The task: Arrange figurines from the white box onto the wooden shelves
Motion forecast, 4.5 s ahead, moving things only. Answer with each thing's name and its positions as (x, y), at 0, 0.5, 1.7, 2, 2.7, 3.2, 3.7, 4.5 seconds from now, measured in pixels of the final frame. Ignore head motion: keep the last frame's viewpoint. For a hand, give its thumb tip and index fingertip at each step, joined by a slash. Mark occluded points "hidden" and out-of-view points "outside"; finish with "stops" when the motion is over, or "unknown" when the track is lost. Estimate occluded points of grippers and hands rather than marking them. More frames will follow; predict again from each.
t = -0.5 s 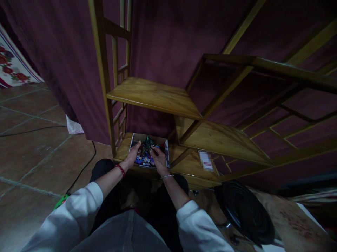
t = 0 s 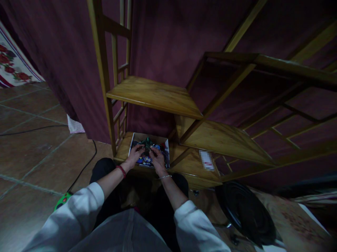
left hand: (146, 148)/(145, 146) (144, 149)/(144, 145) (148, 145)/(146, 140) (147, 144)/(145, 140) (146, 142)/(145, 141) (144, 140)/(143, 141) (146, 140)/(144, 141) (146, 145)/(144, 149)

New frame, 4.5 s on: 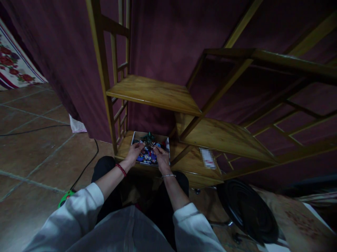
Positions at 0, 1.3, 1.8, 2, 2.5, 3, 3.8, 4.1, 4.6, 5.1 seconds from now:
dark green figurine: (149, 141) (148, 143) (151, 143) (151, 145) (153, 146) (153, 147) (152, 148) (152, 149) (154, 150) (157, 151)
left hand: (146, 143)/(144, 147) (146, 146)/(143, 148) (148, 150)/(145, 149) (149, 152)/(145, 151) (150, 154)/(146, 152) (153, 155)/(148, 155) (151, 154)/(147, 156) (150, 153)/(147, 156) (152, 154)/(147, 157) (154, 161)/(151, 154)
right hand: (154, 147)/(154, 145) (154, 148)/(153, 147) (155, 150)/(155, 147) (156, 150)/(156, 147) (157, 151)/(157, 148) (158, 153)/(158, 150) (158, 155)/(157, 153) (159, 156)/(157, 154) (161, 158)/(160, 155) (166, 162)/(165, 158)

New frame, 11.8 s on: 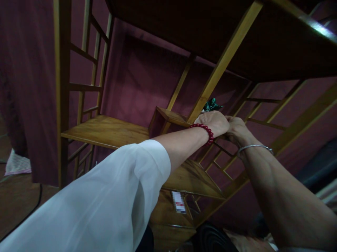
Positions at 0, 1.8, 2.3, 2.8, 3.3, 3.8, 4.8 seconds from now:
dark green figurine: (211, 106) (214, 111) (213, 111) (213, 112) (214, 111) (213, 112) (200, 121)
left hand: (223, 121)/(217, 121) (220, 138)/(209, 138) (217, 138)/(210, 137) (219, 138)/(212, 137) (214, 136)/(208, 125) (213, 140)/(211, 131) (197, 156)/(203, 148)
right hand: (207, 124)/(215, 120) (212, 125)/(212, 124) (210, 126)/(212, 124) (210, 126)/(212, 125) (216, 125)/(218, 122) (226, 127)/(225, 125) (210, 151)/(207, 141)

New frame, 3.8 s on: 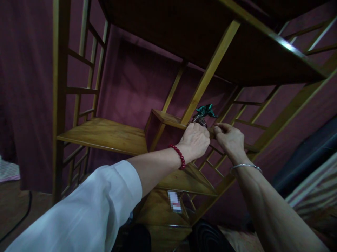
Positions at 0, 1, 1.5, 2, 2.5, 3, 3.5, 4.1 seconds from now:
dark green figurine: (203, 114) (190, 124) stops
left hand: (204, 140)/(203, 131) (190, 155)/(195, 147) (174, 162)/(182, 157) (155, 182)/(160, 177) (131, 203)/(137, 199) (116, 211)/(122, 208) (100, 229)/(110, 214) (96, 232)/(103, 220)
right hand: (216, 128)/(215, 126) (201, 150)/(198, 141) (182, 160)/(178, 154) (160, 182)/(156, 175) (136, 204)/(133, 194) (122, 211)/(118, 200) (112, 218)/(108, 210) (117, 209)/(118, 203)

